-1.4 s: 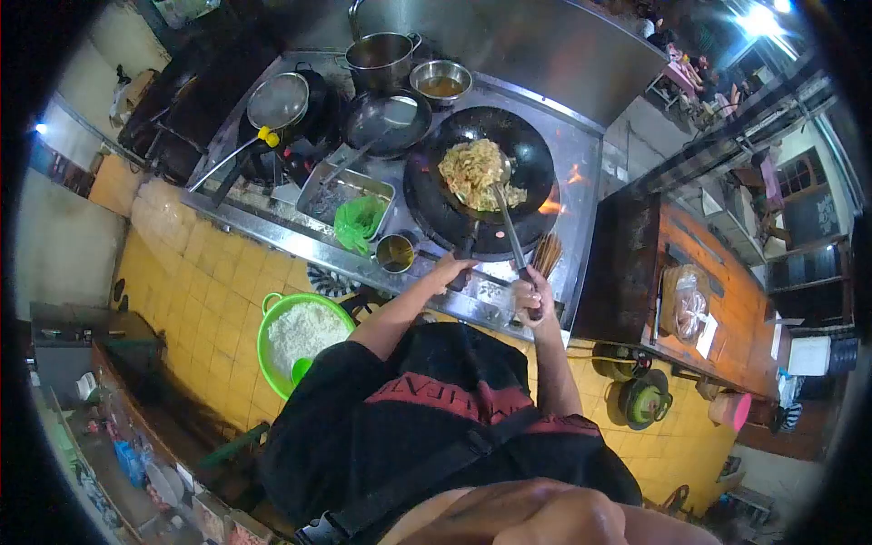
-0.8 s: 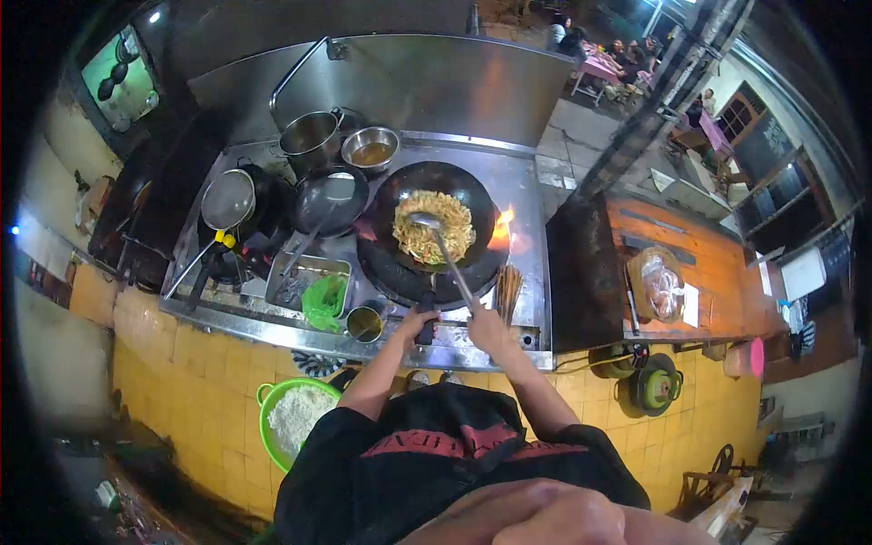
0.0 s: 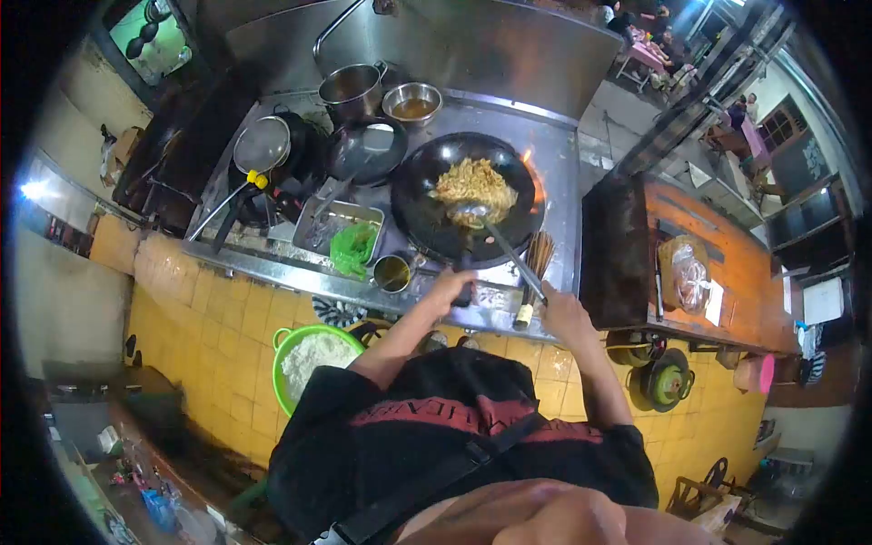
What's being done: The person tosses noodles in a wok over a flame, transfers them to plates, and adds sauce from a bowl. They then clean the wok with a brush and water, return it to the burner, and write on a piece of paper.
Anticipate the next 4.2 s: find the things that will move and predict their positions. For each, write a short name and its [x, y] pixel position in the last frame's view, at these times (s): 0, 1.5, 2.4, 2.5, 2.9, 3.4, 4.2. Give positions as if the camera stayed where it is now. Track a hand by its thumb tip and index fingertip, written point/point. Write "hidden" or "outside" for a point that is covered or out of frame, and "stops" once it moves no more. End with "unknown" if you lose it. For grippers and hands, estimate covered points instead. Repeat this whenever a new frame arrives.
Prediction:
long metal ladle: [507, 249] [511, 210] [498, 249] [499, 245] [502, 247] [498, 246] [517, 221]
left hand: [476, 271]/[473, 277] [470, 269]/[467, 267] [469, 279]/[468, 284] [491, 310]/[490, 312] [490, 307]/[490, 314] [493, 309]/[488, 320] [476, 299]/[473, 306]
right hand: [545, 302]/[545, 282] [526, 262]/[529, 256] [544, 304]/[545, 280] [542, 303]/[547, 280] [542, 309]/[543, 288] [542, 305]/[539, 288] [557, 296]/[564, 267]

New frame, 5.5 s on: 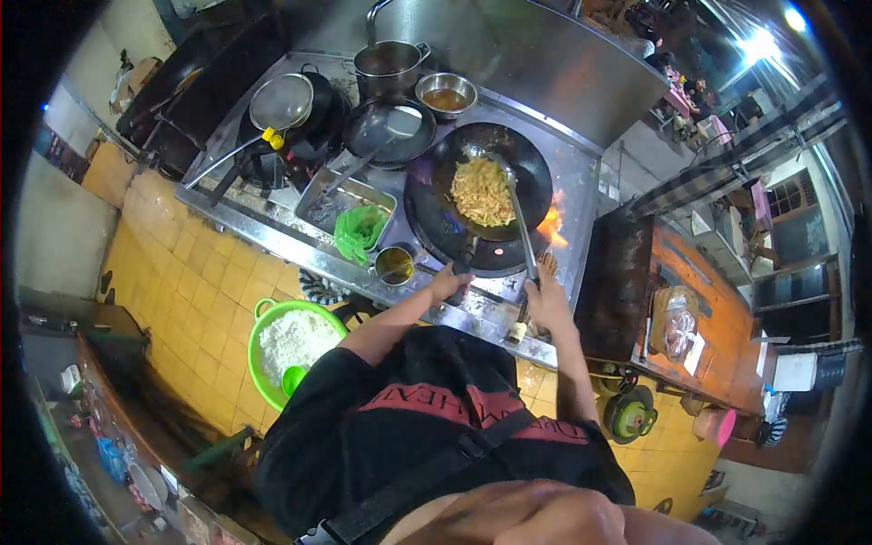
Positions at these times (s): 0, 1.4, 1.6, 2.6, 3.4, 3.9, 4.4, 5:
black wok with noodles: [490, 184] [501, 211] [504, 208] [516, 194] [498, 186] [497, 208] [499, 220] [498, 208]
long metal ladle: [522, 225] [524, 257] [525, 257] [510, 258] [503, 233] [516, 265] [520, 265] [556, 260]
left hand: [474, 272]/[469, 271] [492, 318]/[487, 325] [480, 288]/[474, 296] [483, 276]/[480, 280] [478, 272]/[476, 272] [485, 289]/[481, 295] [495, 321]/[491, 326] [479, 297]/[475, 300]
right hand: [531, 276]/[539, 258] [545, 320]/[552, 302] [542, 318]/[548, 301] [507, 282]/[501, 287] [520, 288]/[524, 273] [548, 332]/[551, 308] [542, 333]/[549, 313] [565, 327]/[578, 297]

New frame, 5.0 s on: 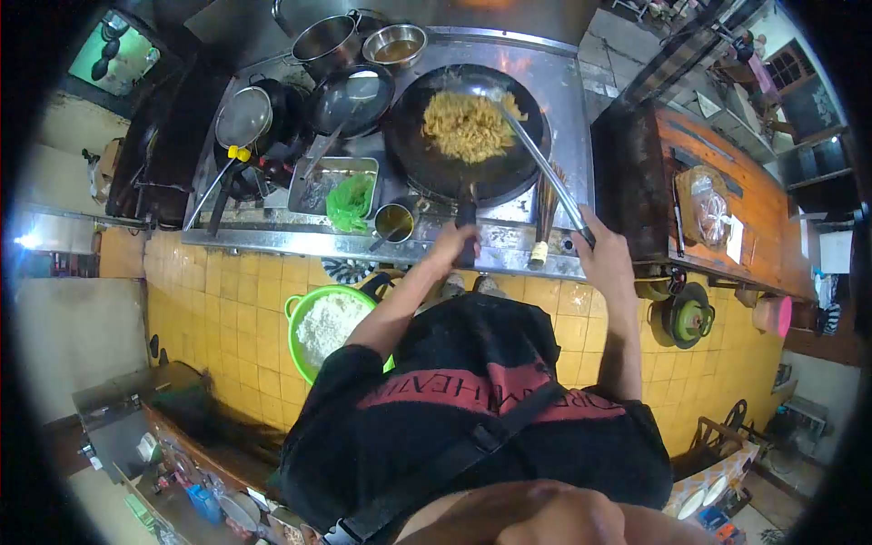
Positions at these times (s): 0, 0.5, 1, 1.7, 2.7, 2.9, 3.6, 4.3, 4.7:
black wok with noodles: [469, 131] [467, 113] [466, 113] [467, 142] [469, 126] [467, 138] [466, 114] stops
long metal ladle: [541, 163] [536, 156] [499, 167] [497, 170] [505, 182] [518, 153] [536, 160] [495, 177] [510, 189]
left hand: [480, 227]/[477, 231] [476, 204]/[472, 206] [475, 203]/[474, 205] [503, 248]/[501, 254] [485, 222]/[483, 227] [490, 246]/[488, 251] [462, 220]/[457, 222] [455, 251]/[454, 245] [478, 258]/[478, 251]
right hand: [573, 234]/[579, 197] [539, 207]/[548, 190] [535, 221]/[534, 198] [548, 236]/[550, 211] [552, 238]/[549, 213] [559, 232]/[566, 202] [529, 210]/[537, 198] [506, 229]/[502, 231] [519, 242]/[520, 247]

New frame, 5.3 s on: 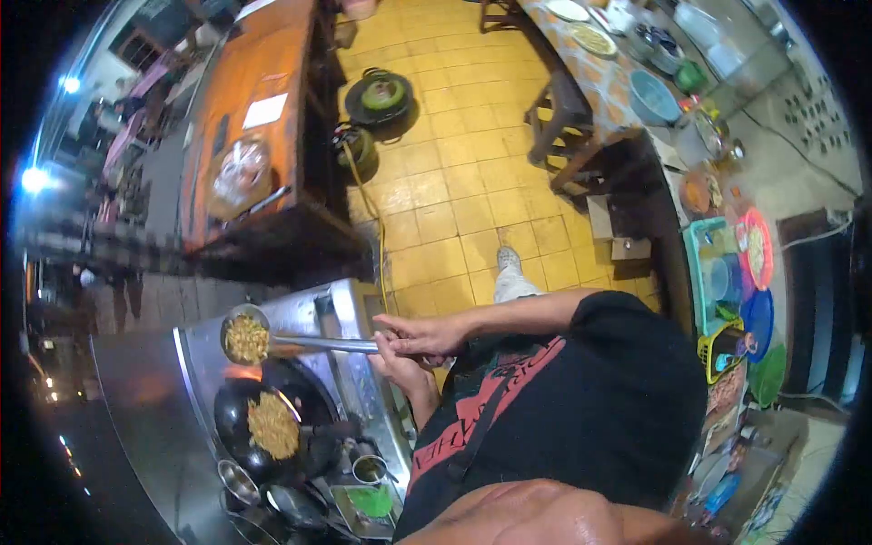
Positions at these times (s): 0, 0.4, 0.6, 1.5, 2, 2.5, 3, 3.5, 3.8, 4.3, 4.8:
long metal ladle: [316, 343] [487, 132] [539, 102] [658, 130] [681, 167] [683, 189] [680, 199] [678, 200] [679, 188] [679, 165] [676, 137]
small metal spoon: hidden hidden hidden [690, 224] [729, 198] [720, 225] [709, 245] [741, 244] [764, 219] [791, 181] [692, 215]
left hand: [373, 332]/[381, 327] [518, 178]/[511, 179] [558, 152]/[549, 152] [621, 112]/[623, 116] [639, 125]/[644, 135] [645, 142]/[650, 159] [648, 154]/[648, 169] [645, 149]/[641, 162] [646, 144]/[645, 151] [650, 132]/[647, 133] [648, 117]/[646, 118]
right hand: [393, 343]/[375, 311] [607, 174]/[609, 175] [656, 168]/[656, 172] [692, 237]/[688, 235] [730, 207]/[731, 210] [721, 236]/[723, 238] [714, 267]/[710, 264] [755, 275]/[751, 269] [792, 260]/[789, 246] [802, 212]/[795, 197] [699, 233]/[694, 232]

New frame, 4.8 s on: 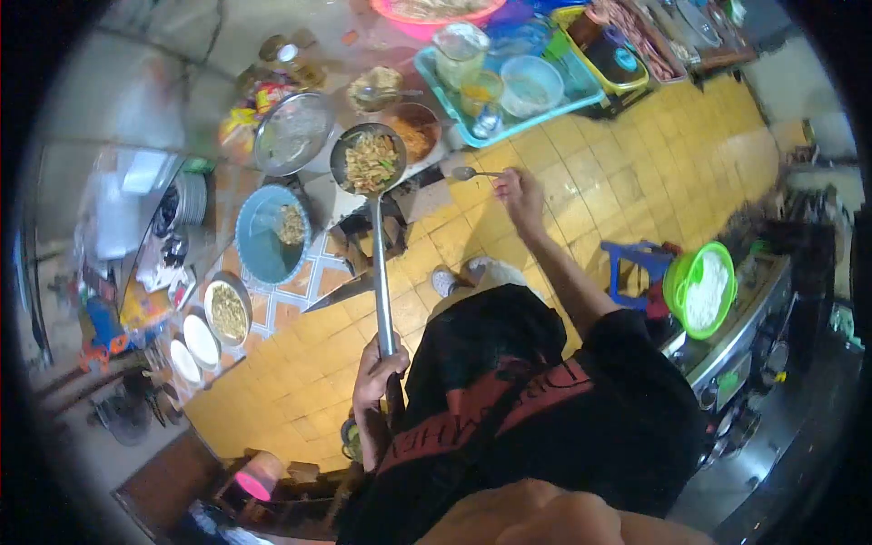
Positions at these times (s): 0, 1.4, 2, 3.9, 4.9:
long metal ladle: [379, 259] [671, 483] [686, 472] [693, 471] [676, 475]
left hand: [403, 354]/[397, 346] [685, 423]/[678, 418] [682, 421]/[677, 411] [696, 450]/[696, 448] [711, 413]/[711, 408]
right hand: [511, 165]/[504, 167] [664, 469]/[661, 469] [671, 476]/[670, 481] [675, 473]/[675, 476] [663, 470]/[662, 477]

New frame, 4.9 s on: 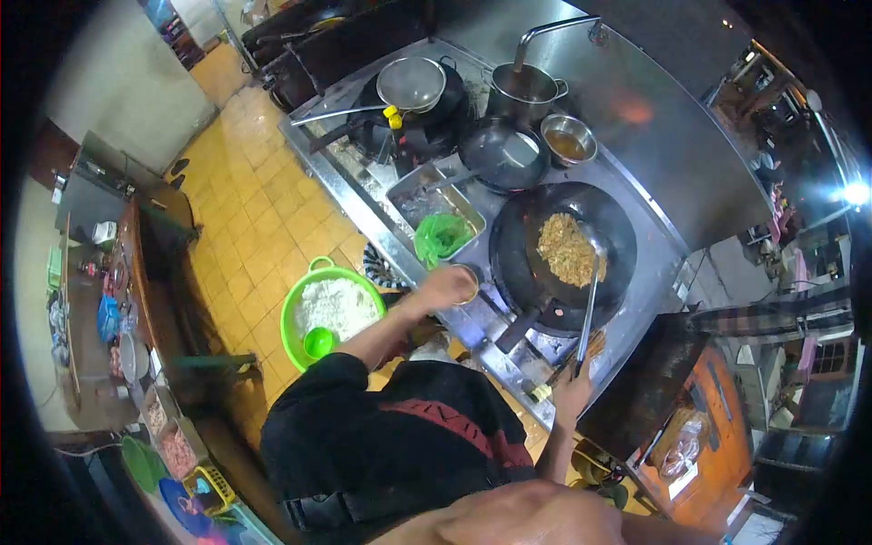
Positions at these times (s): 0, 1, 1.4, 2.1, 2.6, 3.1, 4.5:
long metal ladle: [590, 307] [598, 312] [573, 304] [586, 302] [580, 286] [576, 289] [601, 320]
dark sauce bottle with yellow cap: [402, 144] [525, 146] [528, 154] [405, 121] [388, 156] stops
left hand: [470, 287]/[465, 281] [558, 179]/[555, 177] [574, 177]/[572, 167] [414, 103]/[406, 100] [406, 143]/[394, 142] [510, 316]/[503, 309] [529, 344]/[525, 347]
right hand: [571, 365]/[587, 350] [575, 382]/[594, 367] [552, 371]/[565, 355] [573, 359]/[580, 349] [560, 349]/[579, 339] [569, 352]/[581, 341] [570, 388]/[594, 373]

